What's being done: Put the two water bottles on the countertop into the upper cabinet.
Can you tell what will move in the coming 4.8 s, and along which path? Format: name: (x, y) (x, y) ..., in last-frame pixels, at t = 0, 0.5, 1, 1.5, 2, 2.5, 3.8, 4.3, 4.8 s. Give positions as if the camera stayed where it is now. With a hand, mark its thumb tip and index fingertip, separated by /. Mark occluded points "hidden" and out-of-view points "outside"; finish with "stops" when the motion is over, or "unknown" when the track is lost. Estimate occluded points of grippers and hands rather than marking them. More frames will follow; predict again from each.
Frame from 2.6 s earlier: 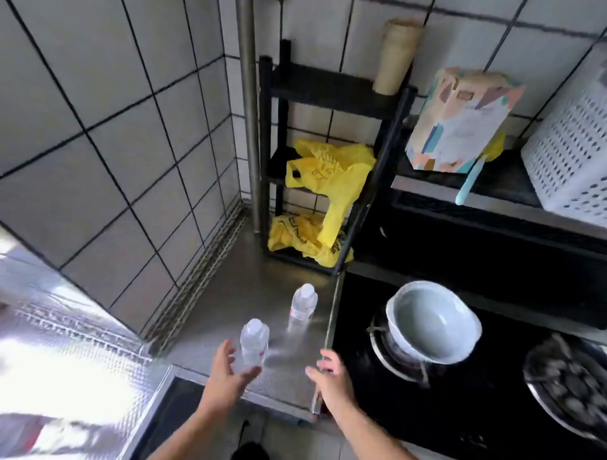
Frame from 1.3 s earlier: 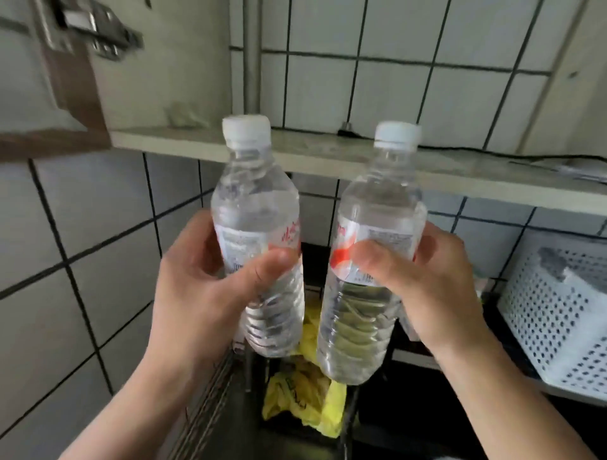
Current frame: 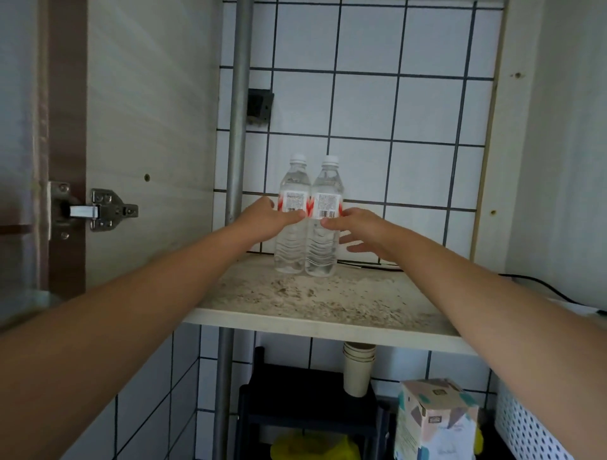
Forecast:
left hand: (306, 212)/(287, 207) outside outside unknown
right hand: (317, 224)/(327, 215) outside outside unknown

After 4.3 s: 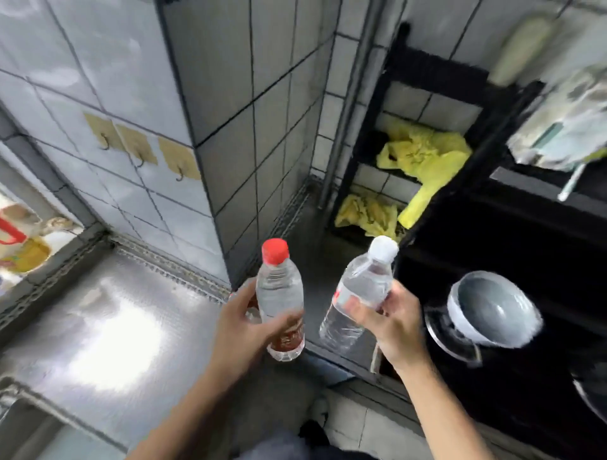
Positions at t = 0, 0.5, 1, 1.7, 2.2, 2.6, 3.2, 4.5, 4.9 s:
water bottle with red cap and red label: (281, 302) outside hidden outside outside outside hidden hidden hidden
clear water bottle with white cap and red-white label: (358, 295) outside hidden outside outside outside hidden hidden hidden
left hand: (299, 312)/(286, 282) outside unknown
right hand: (346, 297)/(352, 283) outside unknown

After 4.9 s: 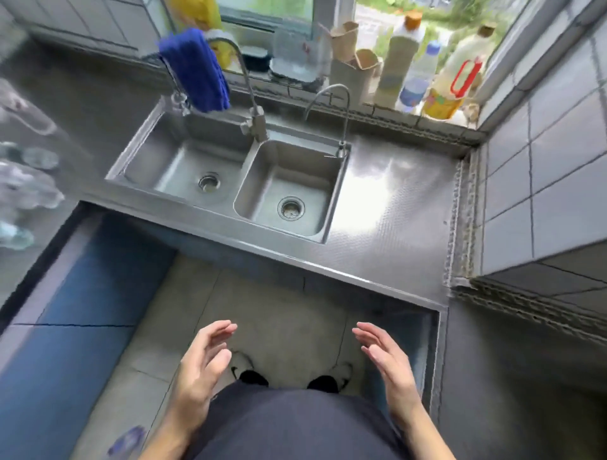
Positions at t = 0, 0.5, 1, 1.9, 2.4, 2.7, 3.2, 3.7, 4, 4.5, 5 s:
teal-capped water bottle: hidden outside outside outside outside outside outside (8, 258) (52, 266) (212, 332) outside
teal-capped water bottle: hidden (5, 209) (5, 209) (1, 206) (11, 206) (12, 196) (43, 193) (90, 251) (129, 293) (303, 454) outside
left hand: (228, 355)/(233, 326) (27, 381)/(54, 356) outside outside outside outside outside (27, 270)/(14, 250) (65, 286)/(59, 260) (213, 364)/(229, 320) outside
right hand: (366, 354)/(354, 332) (169, 314)/(176, 297) (94, 242)/(93, 238) outside outside/(3, 202) outside/(6, 193) (9, 200)/(37, 189) (61, 259)/(87, 241) (98, 295)/(129, 281) (279, 446)/(305, 445) outside

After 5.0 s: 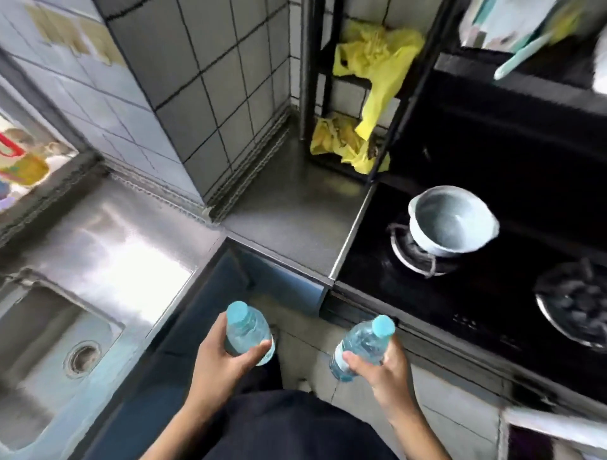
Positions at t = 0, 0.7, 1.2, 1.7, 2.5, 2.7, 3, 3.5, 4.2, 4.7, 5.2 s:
teal-capped water bottle: (249, 333) (254, 140) outside hidden outside outside outside outside hidden hidden hidden
teal-capped water bottle: (361, 348) (327, 146) outside hidden outside outside outside outside hidden hidden hidden
left hand: (269, 352)/(252, 324) (268, 153)/(262, 139) outside unknown
right hand: (347, 360)/(359, 341) (317, 156)/(334, 144) outside unknown

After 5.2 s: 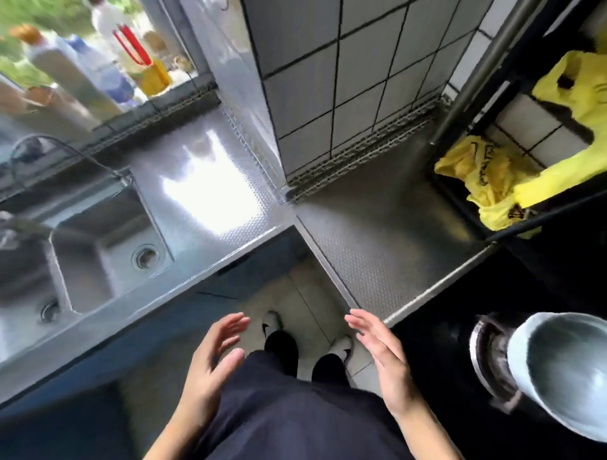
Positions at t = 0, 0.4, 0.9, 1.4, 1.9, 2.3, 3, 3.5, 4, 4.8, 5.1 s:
left hand: (244, 347)/(247, 317) (110, 447)/(121, 401) outside outside outside outside outside outside outside outside outside
right hand: (360, 337)/(348, 315) (260, 355)/(248, 332) outside outside outside outside outside outside outside outside outside

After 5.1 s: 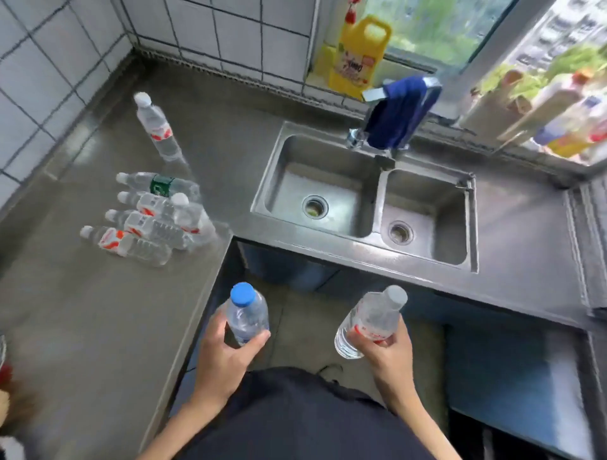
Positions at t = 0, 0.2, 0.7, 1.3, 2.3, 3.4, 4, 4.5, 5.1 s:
water bottle with blue cap and blue label: (247, 315) (338, 314) (505, 321) outside outside hidden hidden hidden hidden
clear water bottle with white cap and red-white label: (371, 322) (458, 356) (581, 436) outside outside hidden hidden hidden hidden
left hand: (264, 339)/(247, 311) (354, 341)/(337, 306) (502, 351)/(489, 310) outside outside unknown
right hand: (348, 336)/(364, 316) (431, 363)/(456, 347) (560, 427)/(574, 426) outside outside unknown

